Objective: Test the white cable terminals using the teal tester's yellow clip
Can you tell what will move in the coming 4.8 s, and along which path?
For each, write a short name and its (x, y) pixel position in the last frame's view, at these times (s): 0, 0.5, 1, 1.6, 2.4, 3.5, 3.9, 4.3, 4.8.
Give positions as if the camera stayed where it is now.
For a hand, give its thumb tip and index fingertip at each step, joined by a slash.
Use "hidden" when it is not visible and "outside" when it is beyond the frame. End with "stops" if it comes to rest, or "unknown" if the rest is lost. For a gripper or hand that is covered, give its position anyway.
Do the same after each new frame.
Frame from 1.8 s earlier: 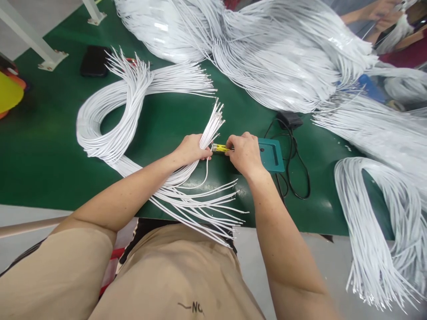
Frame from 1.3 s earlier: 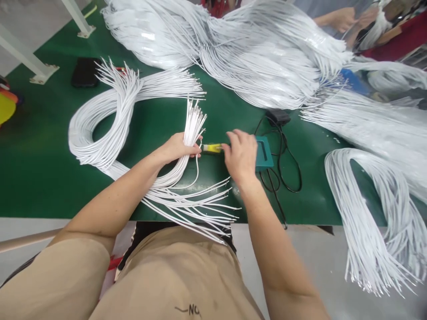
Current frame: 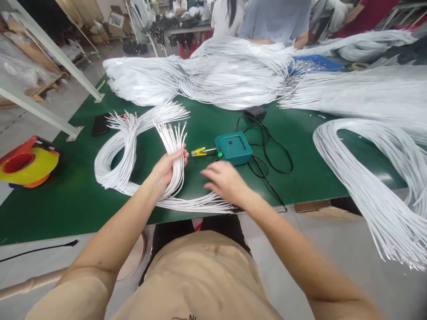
bundle of white cables: (173, 185) (177, 179) (178, 173) stops
teal tester box: (234, 148) (222, 144) (222, 135) stops
yellow clip: (199, 152) (196, 149) (187, 142) stops
right hand: (208, 186)/(203, 173) (233, 154)/(217, 131) (184, 135)/(190, 142) (187, 138)/(190, 144) (182, 141)/(184, 143) (188, 144)/(190, 146) (188, 134)/(185, 141) (188, 143)/(188, 146) (190, 143)/(190, 150)

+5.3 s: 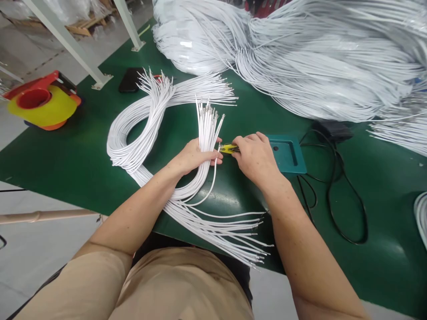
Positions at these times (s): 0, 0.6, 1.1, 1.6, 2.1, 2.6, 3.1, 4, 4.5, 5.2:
left hand: (223, 154)/(222, 141) (219, 157)/(218, 144) (220, 154)/(217, 141) (221, 153)/(220, 147) (225, 163)/(223, 156) (223, 155)/(213, 148) (227, 161)/(218, 155) (228, 160)/(223, 150) (227, 160)/(227, 142) (220, 158)/(221, 143)
right hand: (238, 151)/(235, 147) (237, 148)/(232, 149) (255, 143)/(258, 129) (206, 184)/(208, 186) (229, 147)/(229, 152) (219, 157)/(221, 163) (230, 147)/(229, 152) (232, 148)/(227, 147) (230, 150)/(227, 157) (242, 150)/(236, 153)

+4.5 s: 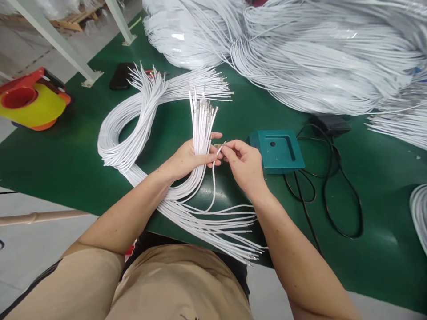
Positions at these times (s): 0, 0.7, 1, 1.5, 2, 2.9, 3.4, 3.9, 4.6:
left hand: (220, 157)/(221, 138) (214, 155)/(216, 139) (214, 155)/(215, 140) (216, 156)/(218, 141) (213, 154)/(213, 140) (212, 154)/(211, 139) (215, 151)/(214, 140) (221, 160)/(215, 154) (224, 160)/(213, 151)
right hand: (224, 147)/(221, 153) (237, 147)/(231, 149) (232, 143)/(227, 143) (226, 141)/(223, 144) (237, 147)/(232, 149) (233, 147)/(230, 141) (205, 189)/(212, 200) (215, 148)/(219, 151) (224, 137)/(224, 153)

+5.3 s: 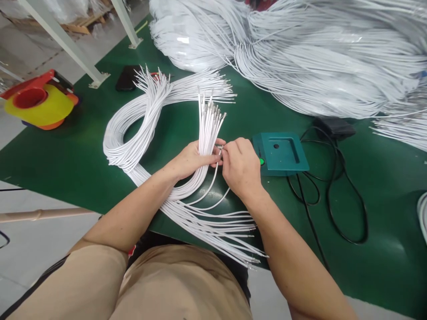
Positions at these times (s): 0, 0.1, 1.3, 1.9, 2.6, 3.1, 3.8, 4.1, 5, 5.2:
left hand: (221, 159)/(225, 145) (219, 158)/(223, 144) (217, 157)/(219, 144) (216, 156)/(215, 143) (215, 154)/(215, 140) (216, 149)/(214, 140) (225, 160)/(213, 155) (227, 161)/(216, 157) stops
right hand: (226, 148)/(223, 154) (224, 150)/(223, 154) (227, 147)/(223, 151) (241, 149)/(232, 152) (232, 151)/(229, 144) (208, 202)/(209, 205) (220, 148)/(223, 157) (228, 144)/(225, 151) (234, 138)/(229, 152) (232, 137)/(234, 159)

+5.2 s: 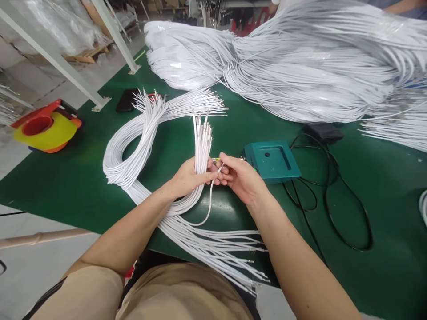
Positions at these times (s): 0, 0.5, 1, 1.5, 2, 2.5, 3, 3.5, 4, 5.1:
left hand: (222, 174)/(211, 171) (217, 171)/(218, 154) (214, 168)/(212, 155) (211, 170)/(212, 158) (208, 169)/(209, 156) (210, 166)/(208, 158) (216, 173)/(209, 165) (217, 173)/(207, 165) (221, 176)/(210, 169) (216, 174)/(217, 152)
right hand: (221, 151)/(225, 171) (217, 159)/(215, 164) (229, 159)/(225, 159) (234, 159)/(227, 162) (241, 153)/(242, 142) (199, 219)/(206, 222) (216, 158)/(219, 165) (217, 157)/(216, 162) (220, 149)/(217, 162) (220, 160)/(218, 165)

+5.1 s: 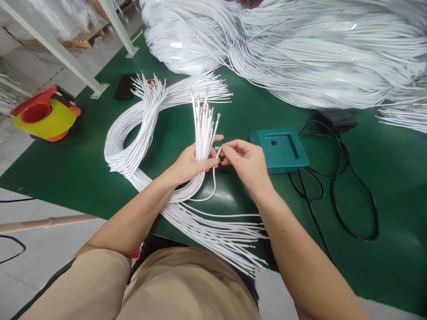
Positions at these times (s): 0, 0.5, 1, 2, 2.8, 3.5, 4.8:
left hand: (220, 162)/(221, 140) (217, 159)/(222, 141) (218, 163)/(223, 146) (219, 164)/(219, 146) (215, 159)/(215, 143) (213, 160)/(213, 147) (222, 159)/(220, 160)
right hand: (224, 148)/(222, 153) (224, 150)/(220, 156) (216, 150)/(219, 156) (220, 152)/(222, 155) (231, 148)/(225, 146) (240, 144)/(237, 138) (222, 145)/(224, 150)

